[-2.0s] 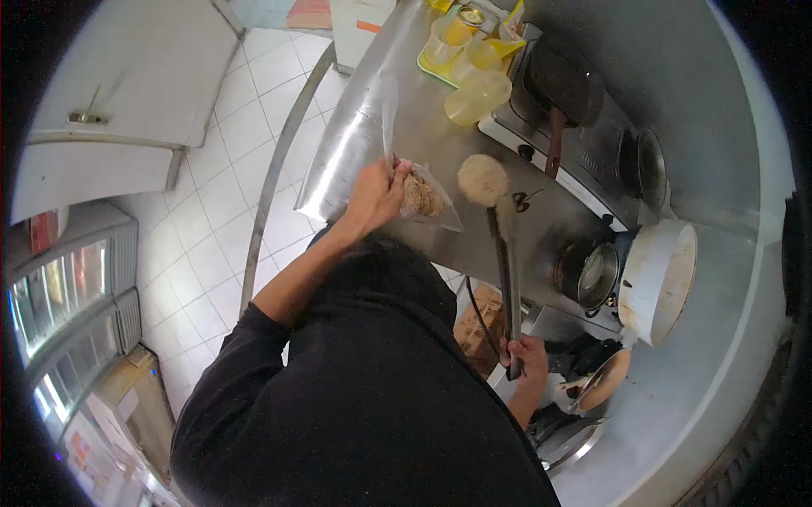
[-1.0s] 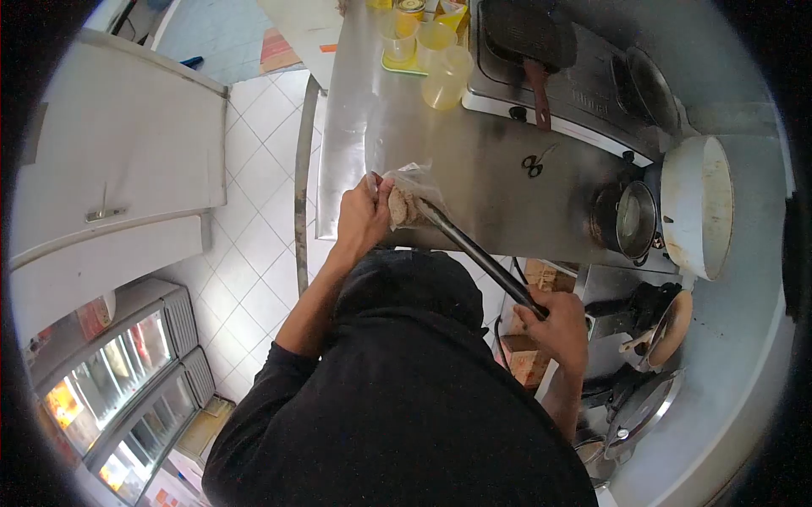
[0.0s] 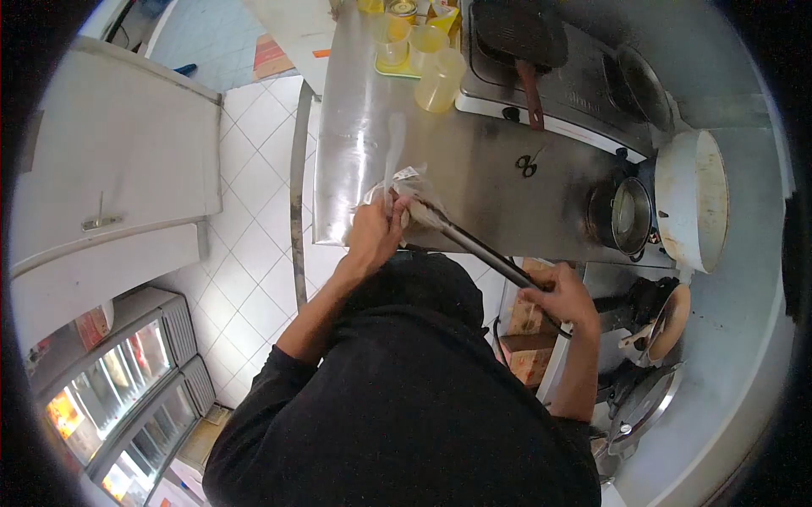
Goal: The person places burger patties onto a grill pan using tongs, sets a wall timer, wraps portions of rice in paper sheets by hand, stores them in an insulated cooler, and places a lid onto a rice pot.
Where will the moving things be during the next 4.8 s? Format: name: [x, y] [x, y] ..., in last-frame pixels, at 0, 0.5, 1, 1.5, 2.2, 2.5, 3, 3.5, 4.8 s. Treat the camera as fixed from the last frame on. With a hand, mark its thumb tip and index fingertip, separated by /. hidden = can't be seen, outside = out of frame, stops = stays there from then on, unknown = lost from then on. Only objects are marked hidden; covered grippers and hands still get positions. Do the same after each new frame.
long metal tongs: [476, 248] [463, 245] [557, 194] [563, 67] [571, 68] [568, 69] [568, 93] [475, 233] [499, 242]
burger patty: hidden hidden [499, 113] [511, 23] [503, 18] [502, 19] [496, 8] stops
left hand: [403, 198]/[394, 203] [394, 193]/[390, 203] [385, 172]/[386, 187] [380, 183]/[382, 197] [381, 182]/[384, 195] [377, 183]/[380, 196] [377, 186]/[379, 199] [387, 190]/[387, 203] [383, 189]/[385, 203]
right hand: [523, 295]/[528, 280] [512, 285]/[516, 268] [589, 264]/[588, 256] [577, 85]/[574, 95] [595, 89]/[595, 97] [594, 93]/[594, 102] [612, 147]/[613, 145] [538, 280]/[541, 258] [553, 290]/[554, 275]

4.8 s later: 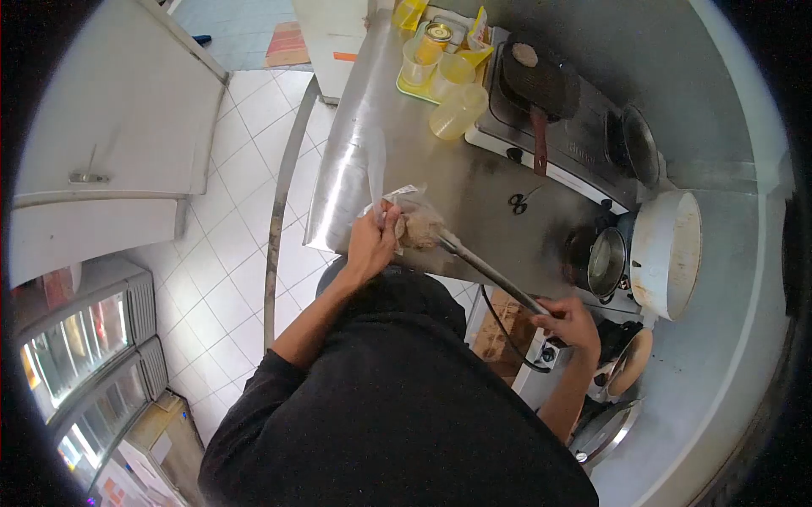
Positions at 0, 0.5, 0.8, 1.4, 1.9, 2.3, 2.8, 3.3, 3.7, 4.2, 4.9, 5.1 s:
long metal tongs: [491, 273] [580, 170] [585, 131] [574, 202] [478, 271] [467, 270] [586, 187] [584, 133] [560, 239] [484, 266] stops
burger patty: [425, 228] [547, 94] [555, 75] [549, 70] stops
burger patty: hidden hidden hidden hidden hidden hidden [538, 105] [525, 75] stops
left hand: [398, 207]/[395, 220] [399, 200]/[396, 212] [395, 202]/[391, 211] [398, 200]/[394, 211] [403, 204]/[397, 213] [411, 214]/[408, 221] [400, 200]/[397, 211] [393, 200]/[390, 211] [402, 200]/[398, 210] [406, 206]/[400, 216] [409, 212]/[404, 220] [413, 214]/[408, 220]
right hand: [535, 321]/[536, 308] [587, 217]/[580, 221] [587, 148]/[583, 154] [610, 268]/[613, 255] [524, 325]/[530, 299] [510, 309]/[512, 297] [599, 244]/[598, 243] [601, 157]/[600, 164] [598, 295]/[608, 286] [531, 316]/[539, 296] [533, 311]/[539, 287] [536, 311]/[542, 287]

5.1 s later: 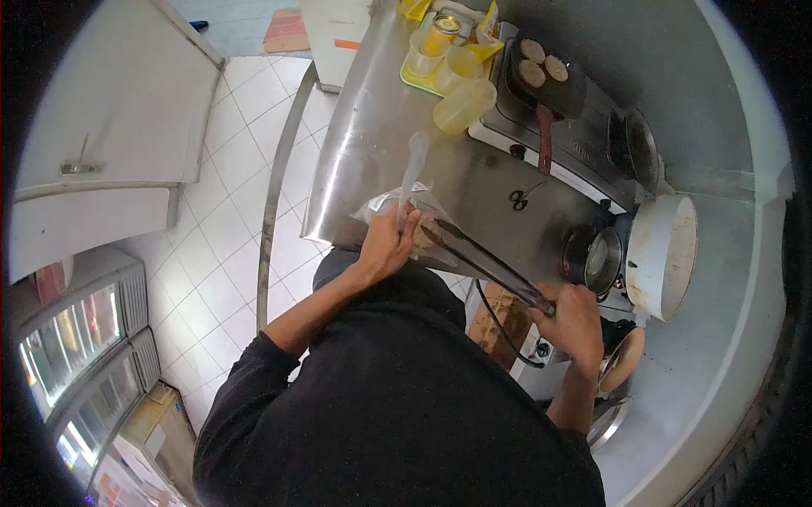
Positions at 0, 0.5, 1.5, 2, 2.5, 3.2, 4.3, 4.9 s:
long metal tongs: [487, 264] [476, 279] [602, 195] [609, 147] [597, 119] [608, 91] [601, 116] [543, 104]
clear plastic bag of patties: [417, 221] [416, 216] [435, 218] [434, 223] stops
burger patty: hidden hidden [554, 104] [561, 86] stops
left hand: [419, 212]/[413, 217] [433, 229]/[429, 233] [412, 188]/[410, 204] [411, 196]/[411, 209] [415, 198]/[414, 210] [413, 198]/[411, 211] stops
right hand: [539, 313]/[546, 290] [523, 312]/[524, 294] [617, 253]/[614, 255] [627, 176]/[626, 180] [619, 151]/[623, 157] [640, 112]/[640, 111] [630, 141]/[634, 140] [545, 124]/[566, 137]

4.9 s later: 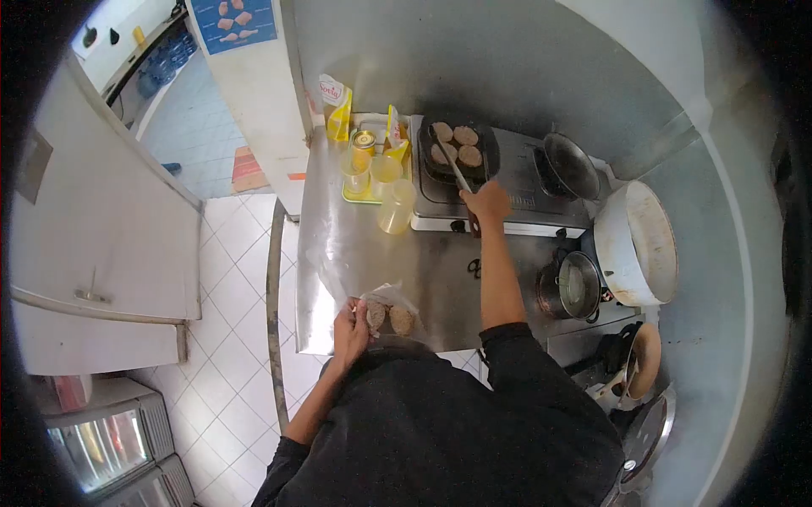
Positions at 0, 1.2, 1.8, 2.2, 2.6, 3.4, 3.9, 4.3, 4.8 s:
clear plastic bag of patties: [388, 313] [382, 313] [354, 301] [353, 298] [355, 293] [349, 287] stops
left hand: [363, 300]/[367, 312] [347, 300]/[352, 309] [333, 295]/[338, 305] [338, 295]/[337, 303] [340, 297]/[339, 306] [340, 290]/[338, 300] stops
right hand: [461, 194]/[484, 196] [398, 125]/[398, 101] [328, 13]/outside [323, 10]/outside outside [328, 9]/outside [322, 8]/outside [315, 8]/outside outside

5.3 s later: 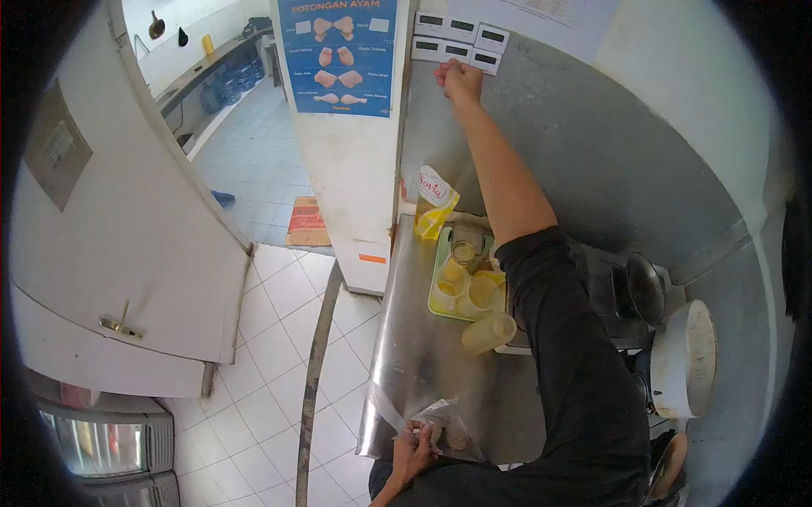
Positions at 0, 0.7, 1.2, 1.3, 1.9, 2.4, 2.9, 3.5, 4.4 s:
clear plastic bag of patties: [443, 430] [443, 429] [443, 429] [443, 429] [444, 436] [455, 446] [455, 427] [454, 434] outside
left hand: [430, 426]/[426, 430] [429, 427]/[426, 433] [430, 425]/[426, 428] [430, 426]/[425, 428] [427, 428]/[422, 431] [456, 447]/[421, 428] [462, 455]/[455, 434] [455, 435]/[447, 429] outside
right hand: [450, 59]/[439, 70] [449, 60]/[439, 69] [443, 59]/[435, 70] [442, 62]/[434, 70] [466, 426]/[439, 395] [467, 426]/[468, 424] [463, 408]/[461, 413] [458, 412]/[455, 416] [468, 459]/[460, 452]

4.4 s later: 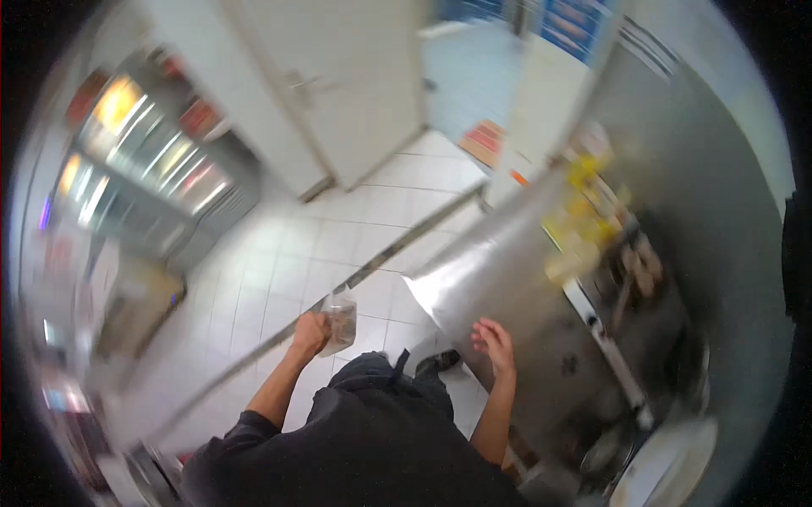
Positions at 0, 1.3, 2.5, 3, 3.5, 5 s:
clear plastic bag of patties: [339, 322] [230, 437] [143, 411] [132, 410] [101, 404] hidden
left hand: [328, 321]/[322, 326] [229, 437]/[235, 440] [142, 412]/[145, 413] [131, 409]/[133, 411] [100, 405]/[103, 407] unknown
right hand: [482, 330]/[480, 323] [226, 310]/[227, 306] [135, 349]/[137, 348] [111, 372]/[113, 371] [88, 369]/[87, 366] unknown

